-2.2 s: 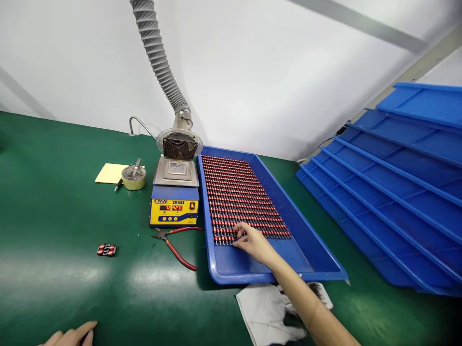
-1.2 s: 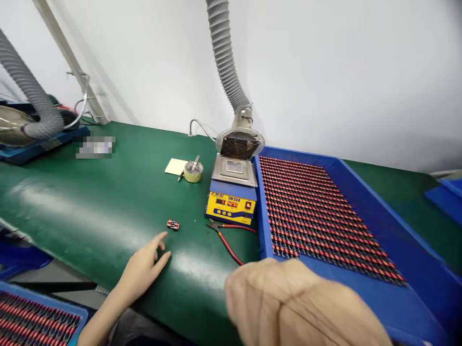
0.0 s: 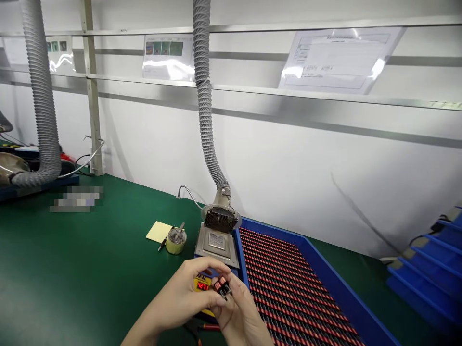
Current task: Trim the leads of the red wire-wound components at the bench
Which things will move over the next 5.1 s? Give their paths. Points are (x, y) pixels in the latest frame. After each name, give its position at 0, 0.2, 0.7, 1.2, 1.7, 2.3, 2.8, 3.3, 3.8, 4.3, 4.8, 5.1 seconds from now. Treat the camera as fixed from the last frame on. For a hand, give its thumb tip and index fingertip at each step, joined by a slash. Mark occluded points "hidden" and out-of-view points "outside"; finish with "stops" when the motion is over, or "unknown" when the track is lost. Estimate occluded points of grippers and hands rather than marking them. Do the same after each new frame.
red wire-wound component: (222, 285) (218, 282) (211, 284) (227, 285) (227, 307) (223, 304) (221, 305) (221, 302) (223, 302) (211, 294) (206, 292) (206, 292)
left hand: (221, 302)/(233, 276) (217, 272)/(222, 269) (193, 242)/(193, 247) (234, 286)/(231, 255) (236, 319)/(233, 265) (235, 316)/(232, 269) (236, 317)/(236, 273) (234, 312)/(233, 273) (233, 310)/(234, 275) (228, 287)/(228, 299) (225, 282)/(225, 300) (224, 280)/(224, 298)
right hand: (228, 275)/(219, 267) (220, 272)/(218, 270) (212, 276)/(214, 274) (229, 280)/(236, 289) (237, 297)/(230, 303) (231, 293)/(225, 298) (254, 280)/(251, 294) (228, 288)/(224, 294) (231, 286)/(228, 301) (231, 290)/(228, 294) (230, 291)/(232, 289) (227, 301)/(228, 307)

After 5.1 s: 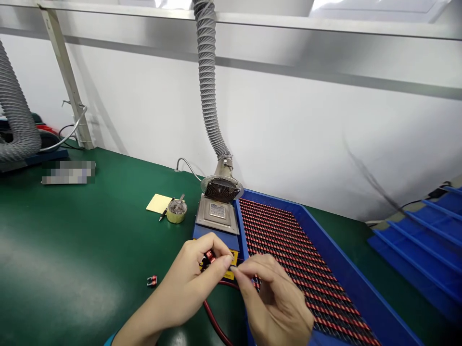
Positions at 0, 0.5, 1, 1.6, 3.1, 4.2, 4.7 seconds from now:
red wire-wound component: (208, 258) (213, 266) (214, 273) hidden (210, 267) hidden hidden
left hand: (231, 252)/(230, 269) (232, 263)/(231, 280) (231, 267)/(233, 282) (229, 263)/(234, 271) (230, 260)/(235, 272) (229, 262)/(238, 269) (235, 267)/(240, 277)
right hand: (234, 272)/(236, 280) (242, 266)/(235, 274) (243, 272)/(237, 265) (254, 257)/(246, 274) (244, 267)/(240, 262) (247, 266)/(244, 263) (243, 261)/(239, 275)

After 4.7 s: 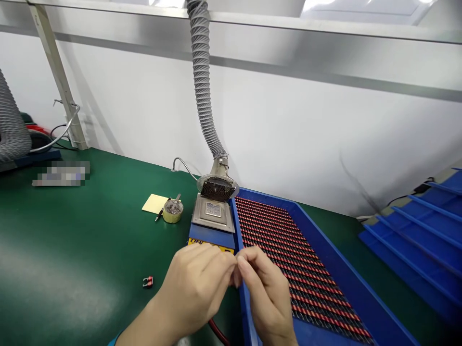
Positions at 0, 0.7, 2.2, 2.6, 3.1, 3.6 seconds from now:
red wire-wound component: hidden hidden (213, 248) (207, 248) (202, 258) (202, 261)
left hand: (228, 265)/(234, 274) (226, 263)/(232, 274) (226, 255)/(221, 222) (221, 247)/(223, 251) (178, 212)/(179, 216) (206, 228)/(205, 235)
right hand: (236, 259)/(233, 273) (249, 254)/(247, 282) (234, 252)/(233, 254) (216, 253)/(219, 253) (208, 256)/(211, 254) (211, 259)/(215, 258)

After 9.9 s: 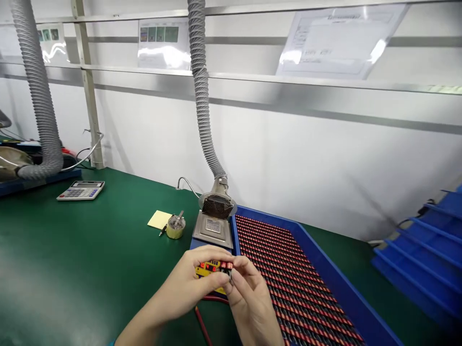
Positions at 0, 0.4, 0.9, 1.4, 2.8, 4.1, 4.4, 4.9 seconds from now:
red wire-wound component: (226, 267) (214, 268) (223, 266) (222, 281) (212, 269) (205, 265) (208, 271) (210, 278)
left hand: (229, 275)/(236, 265) (209, 236)/(210, 241) (235, 275)/(234, 244) (236, 297)/(237, 255) (231, 269)/(229, 280) (225, 263)/(223, 275) (228, 269)/(225, 284) (226, 273)/(228, 286)
right hand: (230, 267)/(231, 265) (220, 269)/(222, 267) (243, 267)/(240, 261) (261, 263)/(254, 269) (232, 272)/(230, 274) (229, 288)/(226, 286) (235, 281)/(225, 269) (239, 282)/(233, 272)

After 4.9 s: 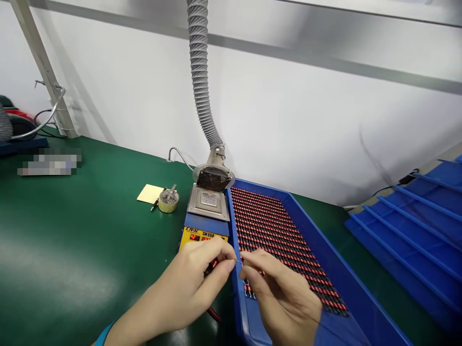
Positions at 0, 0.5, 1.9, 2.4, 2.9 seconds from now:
right hand: (245, 266)/(240, 259) (245, 263)/(245, 258) (249, 256)/(246, 279) (250, 252)/(245, 280) (240, 267)/(239, 267)

